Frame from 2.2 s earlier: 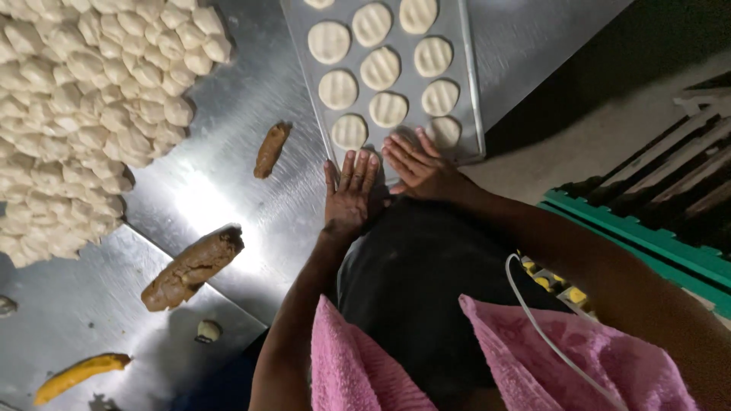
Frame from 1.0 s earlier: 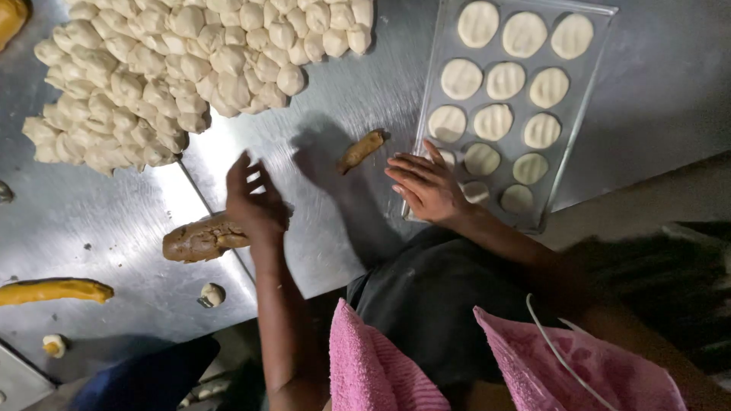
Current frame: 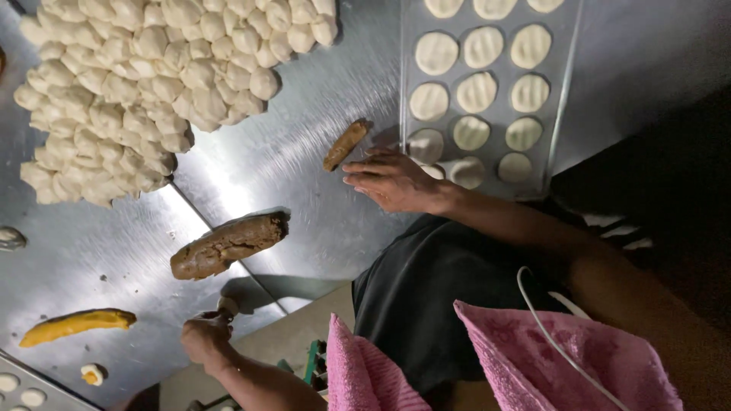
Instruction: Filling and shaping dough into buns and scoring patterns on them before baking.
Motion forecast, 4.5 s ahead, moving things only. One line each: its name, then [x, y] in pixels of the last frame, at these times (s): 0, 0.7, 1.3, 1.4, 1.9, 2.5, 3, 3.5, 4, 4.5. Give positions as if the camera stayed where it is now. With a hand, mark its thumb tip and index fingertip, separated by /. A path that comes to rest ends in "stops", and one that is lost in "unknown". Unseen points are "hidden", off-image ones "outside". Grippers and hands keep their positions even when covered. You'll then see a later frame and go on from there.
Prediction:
metal baking tray: [480, 89] [480, 89] [447, 75] [453, 74] [488, 47] [496, 31] [467, 39] [454, 61] [417, 108] [417, 108]
small razor blade: hidden hidden hidden hidden hidden hidden hidden hidden [366, 104] [409, 101]
flat white dough disc: [443, 3] [443, 3] outside outside outside outside outside outside outside [474, 43]
flat white dough disc: [493, 5] [458, 0] outside outside outside outside outside [528, 31] [503, 52] [503, 52]
flat white dough disc: [546, 2] outside outside outside outside outside [580, 20] [569, 59] [516, 142] [516, 142]
flat white dough disc: [530, 47] [530, 47] [486, 35] [493, 35] [543, 35] [549, 34] [513, 61] [500, 93] [473, 124] [473, 124]
flat white dough disc: [483, 47] [483, 47] [434, 41] [442, 39] [505, 11] outside [501, 11] [496, 37] [454, 116] [454, 116]
flat white dough disc: [436, 53] [436, 53] [394, 50] [402, 44] outside outside outside outside [422, 76] [422, 76]
left hand: [224, 316]/[211, 315] [250, 211]/[239, 191] [362, 182]/[360, 182] [364, 180]/[363, 180] [376, 126]/[376, 123] [397, 123]/[395, 122] [351, 122]/[349, 120] [353, 141]/[350, 141] [360, 108]/[355, 92] [406, 113]/[403, 98]
right hand: [360, 192]/[348, 181] [451, 159]/[447, 143] [507, 163]/[512, 157] [506, 168]/[509, 164] [482, 167]/[487, 165] [571, 60]/[577, 57] [558, 17]/[571, 24] outside/[559, 1] [490, 6]/outside [475, 40]/[481, 17]

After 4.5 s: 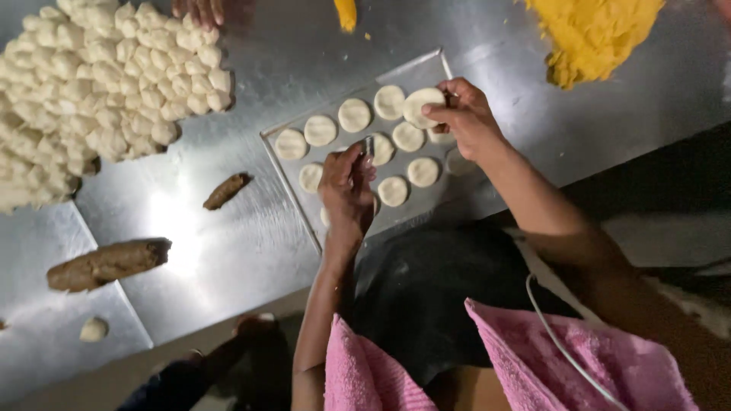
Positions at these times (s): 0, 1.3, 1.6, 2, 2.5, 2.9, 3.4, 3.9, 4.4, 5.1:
small razor blade: [369, 147] [380, 168] [380, 176] [366, 167] [371, 169] [362, 179] [371, 179] [373, 179] [381, 175] [380, 179]
flat white dough disc: [424, 107] [415, 147] [420, 137] [413, 145] [406, 153] [382, 161] [378, 176] [370, 181] [368, 179] [365, 187]
left hand: [365, 156]/[364, 144] [382, 178]/[374, 169] [379, 180]/[374, 172] [357, 186]/[353, 161] [365, 183]/[357, 161] [364, 185]/[357, 177] [371, 188]/[361, 181] [372, 190]/[363, 185] [381, 187]/[372, 182] [378, 190]/[370, 185]
right hand: [427, 109]/[432, 92] [410, 149]/[419, 123] [416, 143]/[414, 110] [410, 150]/[416, 121] [405, 154]/[407, 128] [390, 154]/[389, 125] [393, 158]/[393, 130] [391, 156]/[392, 129] [392, 147]/[403, 123] [395, 146]/[410, 121]

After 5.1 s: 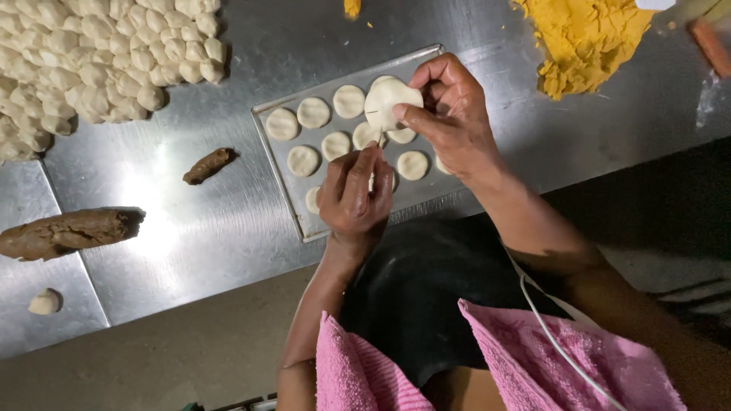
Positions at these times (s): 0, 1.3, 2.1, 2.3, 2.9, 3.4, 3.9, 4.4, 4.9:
small razor blade: [380, 139] [385, 131] [353, 145] [337, 150] [340, 148] [395, 141] [386, 140] [385, 133] [387, 132]
flat white dough disc: [392, 105] [416, 92] [441, 37] [423, 66] stops
flat white dough disc: hidden hidden [434, 116] [434, 116] [434, 120] [418, 101] [418, 90] stops
left hand: [377, 152]/[371, 144] [382, 147]/[378, 132] [366, 159]/[361, 149] [341, 166]/[333, 156] [342, 164]/[334, 156] [394, 152]/[389, 141] [386, 154]/[382, 141] [382, 149]/[380, 139] [383, 149]/[381, 135]
right hand: [397, 110]/[415, 86] [399, 112]/[418, 78] [429, 54]/[454, 31] [420, 69]/[427, 55] [430, 129]/[440, 110] [416, 109]/[429, 85] [409, 104]/[420, 69] [413, 102]/[426, 63] [414, 103]/[427, 67]

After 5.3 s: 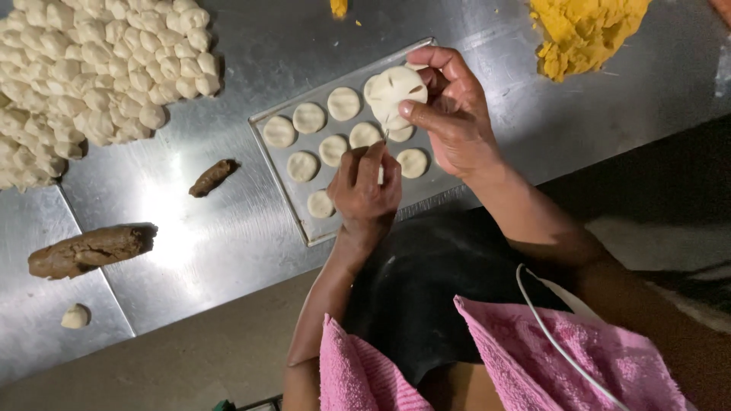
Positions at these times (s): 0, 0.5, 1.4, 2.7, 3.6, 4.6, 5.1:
small razor blade: [386, 135] [387, 132] [365, 143] [401, 144] [391, 145] [393, 135] [347, 153]
flat white dough disc: [397, 96] [402, 94] [428, 110] hidden hidden hidden [430, 108]
flat white dough disc: [449, 151] [449, 151] [449, 151] [410, 123] [407, 115] [399, 110] [435, 123]
left hand: [384, 152]/[381, 140] [386, 149]/[382, 136] [365, 156]/[362, 150] [397, 156]/[396, 149] [392, 160]/[390, 149] [390, 150]/[386, 138] [350, 169]/[345, 158]
right hand: [402, 108]/[412, 64] [409, 106]/[425, 73] [430, 113]/[422, 98] [414, 125]/[419, 102] [411, 120]/[428, 96] [406, 119]/[425, 95] [437, 129]/[440, 106]

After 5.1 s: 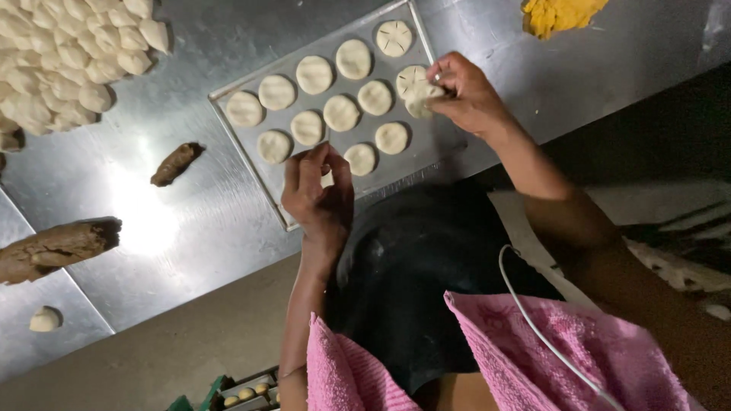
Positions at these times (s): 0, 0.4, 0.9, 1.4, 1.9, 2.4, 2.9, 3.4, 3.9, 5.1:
small razor blade: [328, 138] [329, 137] [347, 137] [365, 131] [358, 125] [361, 124] [358, 133] [364, 128] [336, 146] [356, 134]
flat white dough disc: [424, 97] hidden hidden hidden hidden hidden hidden [421, 135] stops
flat white dough disc: [392, 138] [396, 138] [384, 126] [366, 114] [360, 102] [366, 101] [368, 104] [379, 98] [396, 147] [401, 145]
left hand: [333, 154]/[326, 143] [334, 152]/[325, 142] [351, 151]/[343, 145] [365, 148]/[359, 141] [356, 146]/[352, 134] [358, 145]/[354, 133] [359, 148]/[354, 137] [368, 146]/[364, 135] [342, 155]/[335, 151] [356, 148]/[352, 142]
right hand: [425, 103]/[428, 77] [405, 133]/[401, 117] [385, 126]/[382, 102] [372, 108]/[383, 87] [374, 110]/[390, 87] [379, 106]/[396, 80] [380, 107]/[397, 82] [390, 99]/[409, 82] [399, 153]/[394, 141] [376, 105]/[382, 77]

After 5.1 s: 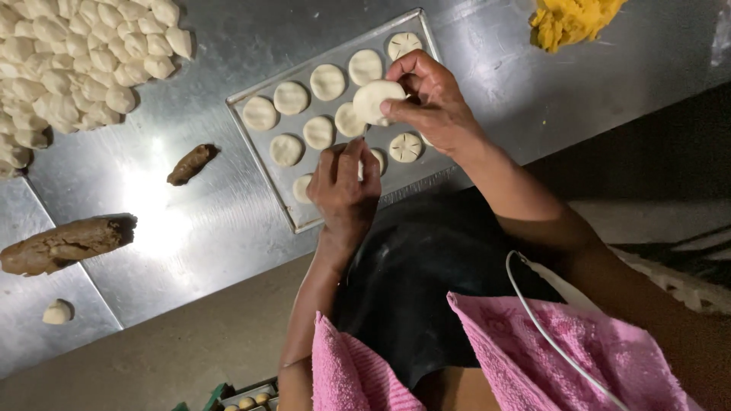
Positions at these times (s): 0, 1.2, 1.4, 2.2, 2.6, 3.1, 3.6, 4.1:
small razor blade: [364, 134] [369, 131] [365, 137] [373, 126] [331, 154] [308, 164] [318, 154] [350, 144]
flat white dough disc: [378, 102] [377, 102] [378, 97] [376, 98] [390, 116] [374, 122] [374, 122] hidden
flat white dough disc: [365, 66] [365, 66] [365, 66] [365, 66] [365, 66] [350, 76] [339, 96] [353, 117]
left hand: [363, 148]/[360, 140] [369, 147]/[364, 134] [364, 152]/[361, 141] [370, 141]/[367, 130] [335, 166]/[331, 157] [313, 178]/[306, 170] [325, 165]/[314, 156] [352, 158]/[346, 149]
right hand: [383, 107]/[390, 81] [387, 107]/[400, 80] [384, 106]/[394, 58] [384, 103]/[399, 76] [395, 115]/[395, 93] [357, 73]/[356, 44] [364, 96]/[360, 66] [366, 109]/[377, 86]

